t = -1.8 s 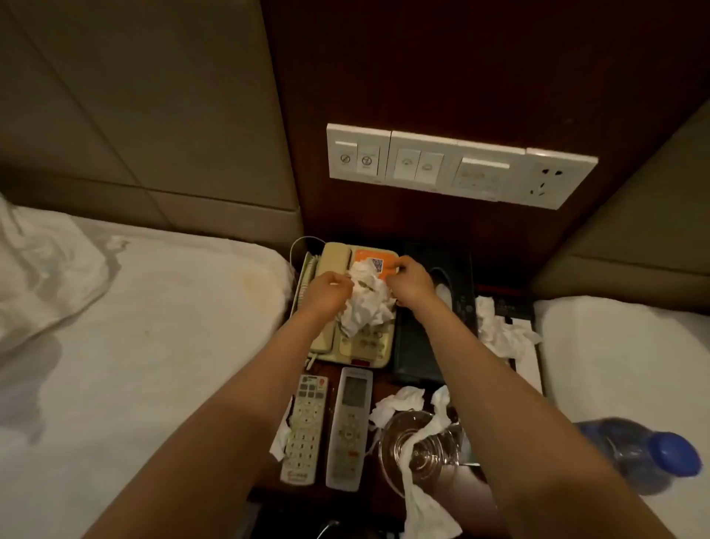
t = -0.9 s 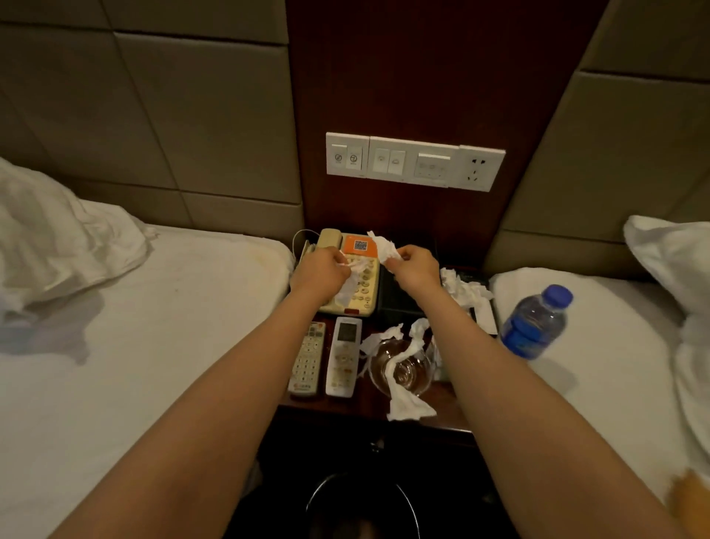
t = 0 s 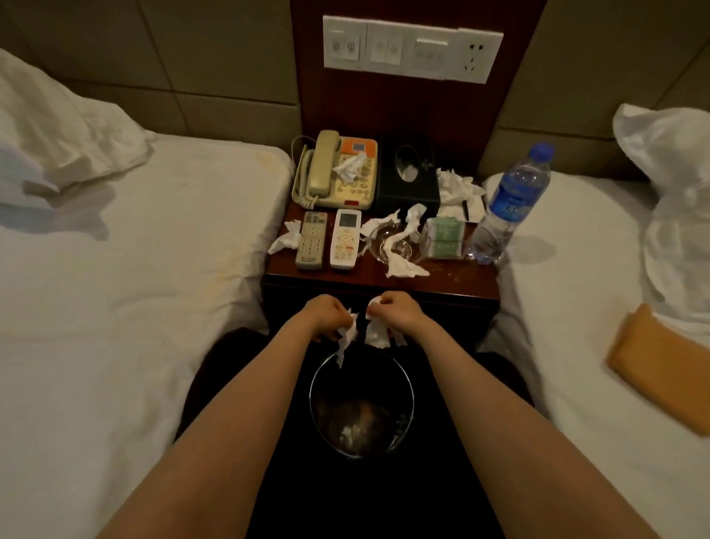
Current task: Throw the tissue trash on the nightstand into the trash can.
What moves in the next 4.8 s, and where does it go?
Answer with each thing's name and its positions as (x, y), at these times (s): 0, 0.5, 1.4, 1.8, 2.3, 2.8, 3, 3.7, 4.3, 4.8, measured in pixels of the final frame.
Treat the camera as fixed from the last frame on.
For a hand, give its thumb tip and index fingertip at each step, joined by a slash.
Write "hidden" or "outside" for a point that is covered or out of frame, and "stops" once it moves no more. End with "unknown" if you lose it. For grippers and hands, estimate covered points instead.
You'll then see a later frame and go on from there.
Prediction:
small crumpled white tissue: (346, 337) (334, 393) hidden hidden hidden hidden hidden hidden hidden hidden
crumpled white tissue: (378, 330) (360, 356) hidden hidden hidden hidden hidden hidden hidden hidden
crumpled white tissue: (351, 168) (351, 168) (345, 166) (360, 175) (373, 258) (370, 334) (384, 352) hidden hidden hidden
small white tissue piece: (286, 238) (286, 238) (290, 235) (295, 205) (351, 263) (340, 334) (344, 346) hidden hidden hidden
long twisted white tissue: (396, 256) (396, 256) (396, 256) (396, 256) (396, 256) (396, 256) (396, 256) (406, 260) (398, 326) (376, 369)
ragged white tissue: (377, 224) (377, 224) (377, 224) (377, 224) (377, 224) (377, 224) (377, 224) (389, 218) (403, 224) (405, 209)
left hand: (350, 320)/(349, 323) (342, 339)/(349, 339) (297, 240)/(296, 226) (297, 208)/(294, 210) (353, 271)/(347, 268) (354, 330)/(352, 330) (348, 304)/(349, 299) (386, 228)/(381, 212) (407, 227)/(400, 234) (396, 208)/(400, 214)
right hand: (368, 309)/(383, 311) (366, 332)/(370, 337) (343, 179)/(338, 144) (355, 170)/(361, 165) (370, 242)/(369, 244) (373, 322)/(368, 323) (372, 305)/(367, 310) (409, 260)/(402, 260) (401, 321)/(398, 329) (405, 279)/(400, 286)

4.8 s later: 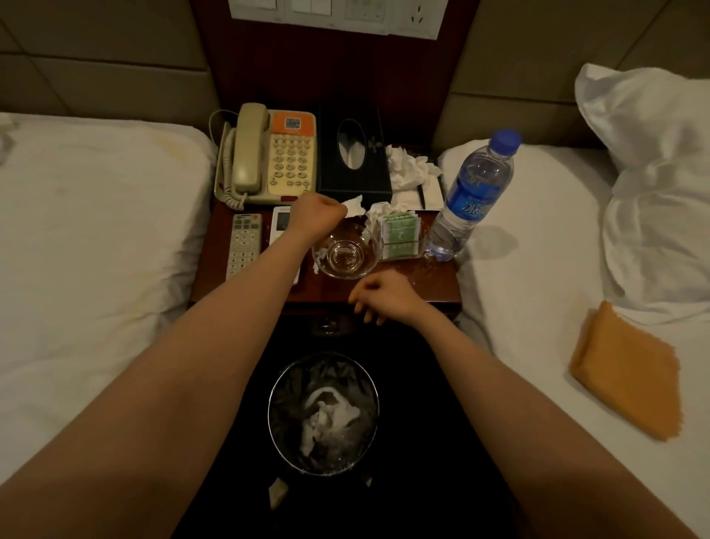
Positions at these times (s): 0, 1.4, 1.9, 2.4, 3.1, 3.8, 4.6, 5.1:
ragged white tissue: (352, 207) hidden (362, 190) (316, 343) hidden hidden hidden hidden
crumpled white tissue: (378, 216) (384, 212) (382, 193) (345, 343) hidden hidden hidden hidden
large wad of white tissues: (409, 169) (409, 169) (409, 169) (409, 169) (409, 169) (402, 155) (381, 133) (355, 169)
left hand: (340, 209)/(345, 216) (373, 219)/(372, 225) (348, 195)/(347, 208) (317, 333)/(314, 332) (361, 228)/(361, 233) (362, 165)/(370, 159) (383, 128)/(372, 112) (354, 168)/(359, 157)
right hand: (357, 294)/(352, 304) (400, 204)/(396, 201) (399, 181)/(390, 173) (350, 324)/(342, 329) (383, 212)/(372, 206) (392, 168)/(407, 143) (385, 138)/(383, 135) (360, 163)/(356, 150)

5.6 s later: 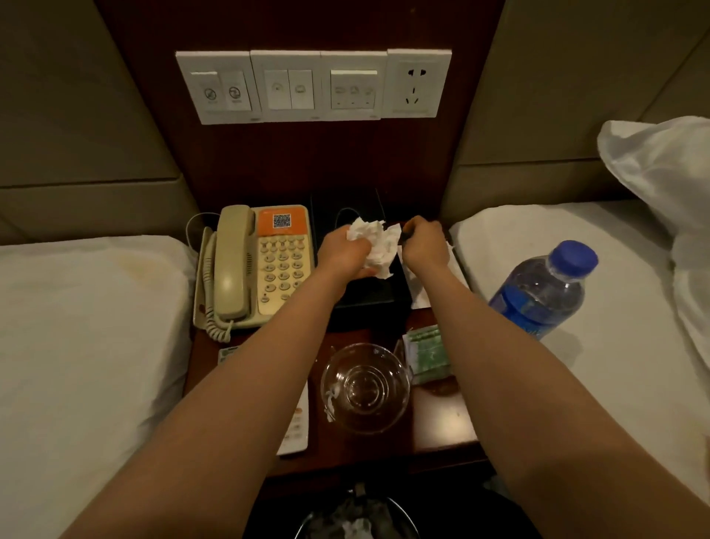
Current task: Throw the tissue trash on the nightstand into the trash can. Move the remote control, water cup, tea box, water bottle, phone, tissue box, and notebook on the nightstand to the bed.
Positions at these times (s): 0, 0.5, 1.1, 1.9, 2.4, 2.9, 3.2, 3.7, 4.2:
large wad of white tissues: (376, 244) (367, 244) (355, 292) outside outside hidden hidden hidden hidden
tiny white tissue scrap: (332, 401) (332, 401) (332, 401) (332, 401) (332, 401) (332, 395) (333, 405) (359, 473) hidden
left hand: (362, 251)/(368, 234) (358, 251)/(362, 232) (345, 302)/(349, 272) outside (335, 480)/(323, 439) (337, 402)/(331, 383) (333, 402)/(336, 411) (351, 488)/(349, 479) (277, 482)/(276, 463)
right hand: (413, 244)/(409, 231) (418, 227)/(412, 222) (376, 277)/(368, 276) outside outside (383, 457)/(375, 466) (379, 441)/(374, 450) (345, 486)/(344, 475) (352, 520)/(346, 523)

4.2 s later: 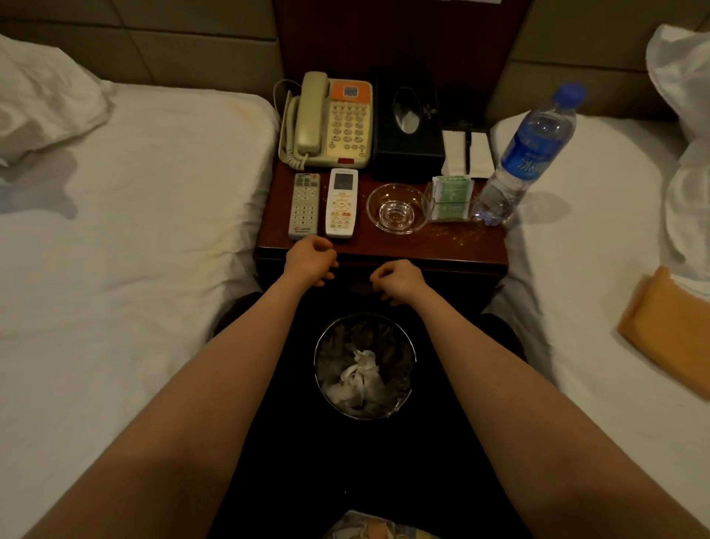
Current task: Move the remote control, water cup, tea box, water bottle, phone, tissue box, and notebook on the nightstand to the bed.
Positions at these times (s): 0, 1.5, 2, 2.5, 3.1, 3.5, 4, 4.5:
grey TV remote control: (304, 206) (248, 181) (158, 166) (168, 145) (159, 141) (155, 145) stops
white air-conditioner remote: (342, 202) (298, 177) (208, 145) (193, 136) (185, 140) stops
left hand: (331, 249)/(330, 244) (259, 160)/(244, 174) (170, 148)/(146, 166) (173, 138)/(159, 146) (160, 148)/(140, 126) (190, 139)/(193, 122) (312, 170)/(318, 161) (376, 209)/(366, 211)
right hand: (376, 282)/(371, 284) (286, 177)/(317, 165) (191, 141)/(219, 134) (181, 164)/(197, 138) (178, 165)/(194, 149) (230, 150)/(241, 138) (380, 182)/(383, 165) (449, 216)/(459, 194)

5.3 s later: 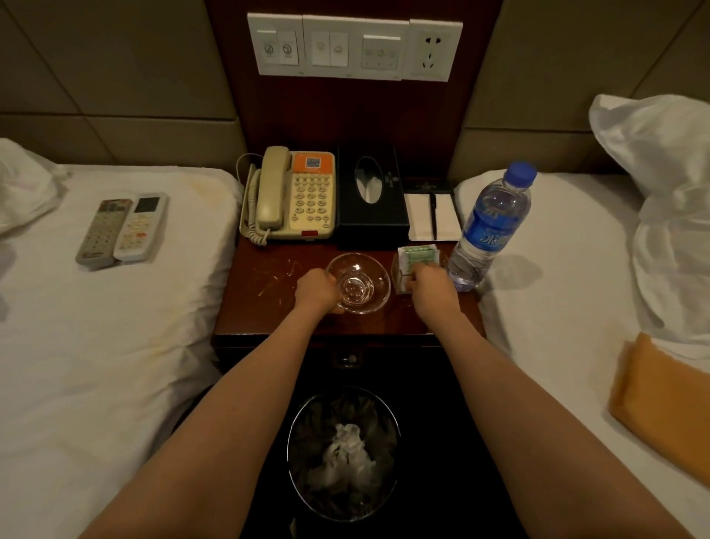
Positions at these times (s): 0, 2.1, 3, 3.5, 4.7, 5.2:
clear glass dish: (357, 283) (20, 295) stops
clear box of green tea packets: (417, 268) (90, 280) stops
water bottle with blue label: (490, 228) (490, 228) (490, 228) (490, 228) (461, 232) (349, 229)
left hand: (331, 284)/(337, 290) (13, 307)/(12, 308) (172, 234)/(185, 227) (347, 224)/(361, 231) (467, 261)/(418, 220) (374, 250)/(338, 211)
right hand: (417, 280)/(416, 278) (103, 294)/(96, 282) (261, 242)/(255, 209) (419, 224)/(418, 190) (472, 184)/(479, 161) (357, 151)/(371, 127)

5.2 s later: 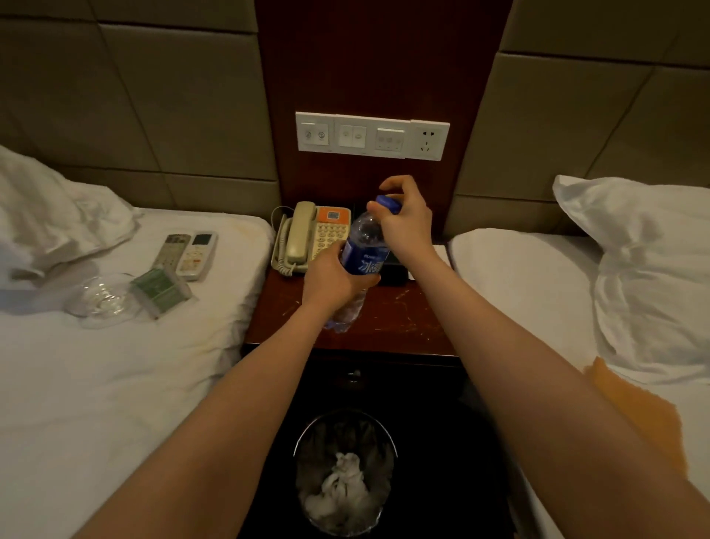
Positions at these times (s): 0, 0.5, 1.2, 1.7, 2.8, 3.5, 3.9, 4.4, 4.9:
water bottle with blue label: (361, 262) (250, 286) (85, 350) (30, 364) (5, 390) (5, 390) (5, 390) hidden hidden
left hand: (379, 273)/(354, 245) (260, 291)/(239, 276) (67, 335)/(47, 323) (11, 345)/outside (124, 286)/(105, 257) (261, 257)/(253, 249) (272, 256)/(264, 259) (275, 257)/(268, 255) (259, 260)/(258, 264)
right hand: (370, 203)/(380, 189) (286, 262)/(283, 249) (66, 349)/(52, 360) outside (167, 271)/(158, 291) (320, 240)/(314, 251) (329, 240)/(319, 244) (333, 235)/(324, 237) (322, 244)/(341, 249)

